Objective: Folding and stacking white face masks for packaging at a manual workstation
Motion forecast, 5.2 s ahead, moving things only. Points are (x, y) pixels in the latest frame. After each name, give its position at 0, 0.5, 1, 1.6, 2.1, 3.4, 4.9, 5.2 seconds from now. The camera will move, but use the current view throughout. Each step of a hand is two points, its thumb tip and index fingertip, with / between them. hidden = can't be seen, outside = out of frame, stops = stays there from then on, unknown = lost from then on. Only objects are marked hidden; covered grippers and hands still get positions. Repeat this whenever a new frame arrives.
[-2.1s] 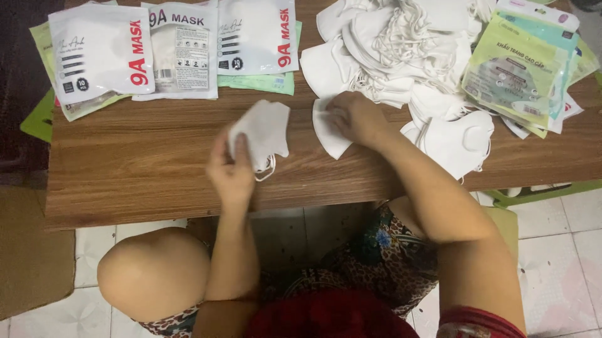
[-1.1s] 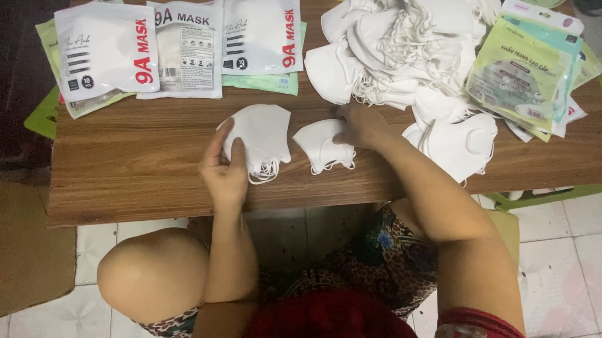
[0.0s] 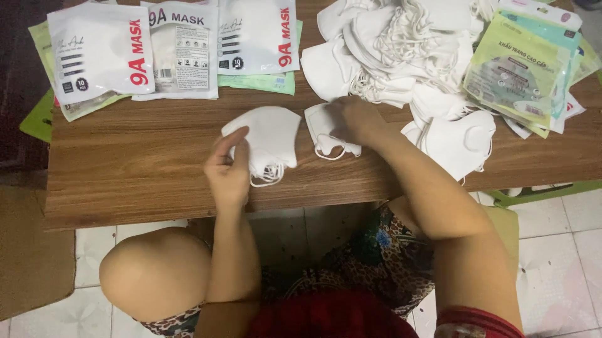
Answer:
stack of white folded masks: (265, 138) (273, 141) (288, 152) (275, 143) (277, 143) (247, 141) (257, 140) (263, 139)
white folded mask: (329, 129) (339, 126) (314, 154) (277, 141) (279, 141) hidden hidden hidden
white folded mask: hidden hidden (346, 115) (337, 126) (337, 137) (245, 140) hidden hidden
bundle of white folded masks: (326, 70) (326, 70) (326, 70) (326, 70) (326, 70) (323, 71) (321, 124) (341, 131)
left hand: (244, 145)/(246, 131) (257, 138)/(258, 130) (293, 147)/(287, 137) (257, 139)/(255, 136) (258, 136)/(258, 138) (229, 140)/(227, 139) (236, 136)/(236, 135) (242, 132)/(242, 130)
right hand: (333, 133)/(328, 111) (339, 126)/(341, 112) (303, 157)/(309, 144) (337, 124)/(334, 111) (334, 132)/(336, 118) (332, 100)/(319, 79) (322, 139)/(328, 93) (341, 145)/(342, 107)

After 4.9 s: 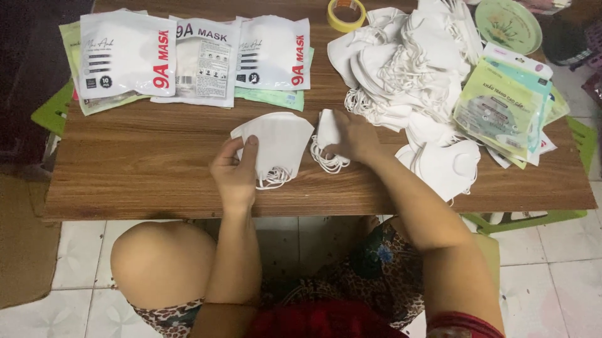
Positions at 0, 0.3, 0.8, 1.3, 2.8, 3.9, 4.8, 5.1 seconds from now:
stack of white folded masks: (275, 144) (280, 143) (300, 147) (305, 154) (294, 157) (294, 157) hidden hidden
bundle of white folded masks: (331, 136) (348, 143) (359, 141) (366, 142) stops
white folded mask: hidden hidden hidden (358, 146) (324, 162) (287, 95) (281, 115) (294, 131)
left hand: (255, 138)/(255, 138) (260, 136)/(260, 134) (280, 136)/(280, 137) (285, 139)/(284, 140) (305, 147)/(307, 140) (263, 68)/(268, 61) (255, 99)/(259, 92) (271, 118)/(273, 110)
right hand: (328, 152)/(336, 111) (344, 159)/(347, 125) (357, 145)/(357, 123) (354, 144)/(358, 123) (322, 150)/(324, 146) (330, 139)/(330, 126) (352, 143)/(352, 117) (354, 142)/(363, 122)

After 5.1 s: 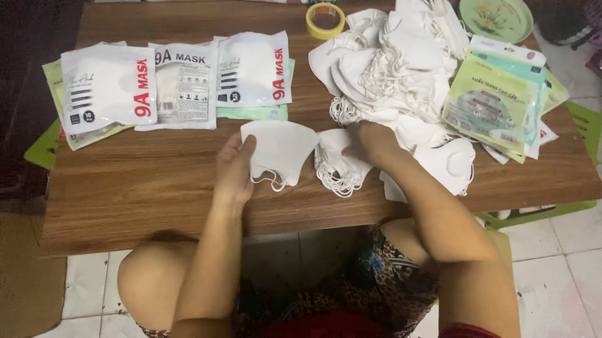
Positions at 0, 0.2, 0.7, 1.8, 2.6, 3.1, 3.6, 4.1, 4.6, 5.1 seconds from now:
white folded mask: (278, 149) (279, 157) (280, 163) (279, 161) (282, 165) (280, 166) (296, 176) (297, 179) (293, 176) (265, 155)
white folded mask: hidden (343, 152) (334, 155) (281, 161) (283, 165) (281, 166) hidden hidden hidden hidden
white folded mask: hidden hidden hidden hidden (343, 154) (339, 153) (305, 176) (304, 179) (297, 177) (266, 155)
left hand: (254, 138)/(255, 130) (254, 148)/(254, 140) (261, 156)/(263, 149) (264, 161)/(266, 148) (258, 159)/(262, 150) (258, 158)/(262, 149) (272, 161)/(280, 155) (274, 162)/(284, 156) (281, 167)/(267, 139) (245, 161)/(241, 149)
right hand: (344, 152)/(352, 130) (352, 150)/(355, 133) (340, 139)/(337, 136) (335, 142)/(332, 130) (351, 154)/(350, 129) (343, 140)/(341, 135) (311, 161)/(314, 159) (306, 165)/(306, 162) (302, 174)/(302, 153) (345, 143)/(344, 130)

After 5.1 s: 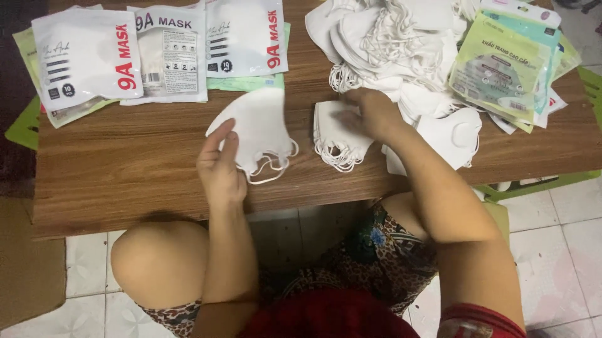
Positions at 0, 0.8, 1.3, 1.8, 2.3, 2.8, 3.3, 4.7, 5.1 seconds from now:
white folded mask: (256, 129) (272, 137) (269, 139) (280, 146) (273, 144) (277, 146) (277, 146) (281, 148) (279, 156)
white folded mask: (257, 129) (273, 137) (271, 139) hidden hidden hidden hidden hidden hidden
white folded mask: hidden (343, 128) (342, 127) (307, 152) (277, 144) (282, 146) (282, 146) hidden hidden
white folded mask: hidden hidden hidden hidden hidden (341, 128) (342, 127) (292, 148) (281, 154)
left hand: (235, 135)/(230, 122) (259, 141)/(264, 130) (258, 141)/(264, 131) (285, 145)/(277, 137) (263, 140)/(263, 135) (265, 138)/(267, 138) (265, 139)/(267, 138) (270, 140)/(274, 138) (254, 147)/(259, 145)
right hand: (341, 115)/(341, 101) (347, 131)/(350, 101) (347, 115)/(345, 99) (308, 140)/(302, 133) (341, 117)/(337, 103) (347, 128)/(346, 104) (345, 129)/(348, 100) (310, 127)/(310, 123) (342, 126)/(341, 106)

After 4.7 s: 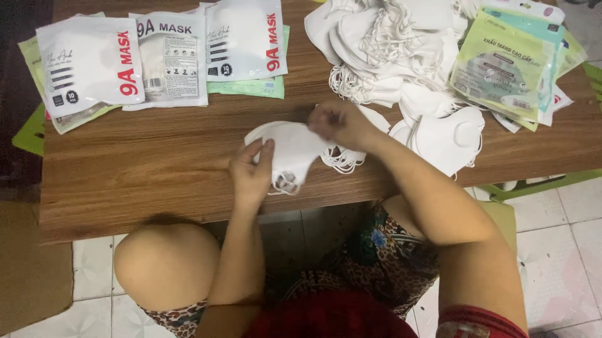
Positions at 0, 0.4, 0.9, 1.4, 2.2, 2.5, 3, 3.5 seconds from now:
white folded mask: (280, 150) (279, 158) (282, 171) (274, 162) (291, 159) (285, 154) stops
white folded mask: (292, 150) (281, 157) (283, 169) (275, 160) hidden hidden hidden hidden
white folded mask: hidden (342, 131) (340, 131) (347, 117) (304, 162) (288, 154) stops
white folded mask: hidden hidden hidden hidden (356, 128) (356, 128) (345, 129) (351, 115)
left hand: (270, 142)/(274, 141) (254, 150)/(259, 148) (256, 162)/(259, 161) (249, 152)/(255, 152) (279, 147)/(283, 147) (260, 144)/(265, 143) (263, 143)/(265, 144) (259, 144)/(263, 139)
right hand: (310, 129)/(309, 125) (343, 128)/(341, 107) (340, 120)/(340, 107) (354, 101)/(353, 94) (301, 146)/(301, 144) (327, 125)/(324, 118) (339, 130)/(342, 105) (352, 98)/(350, 87)

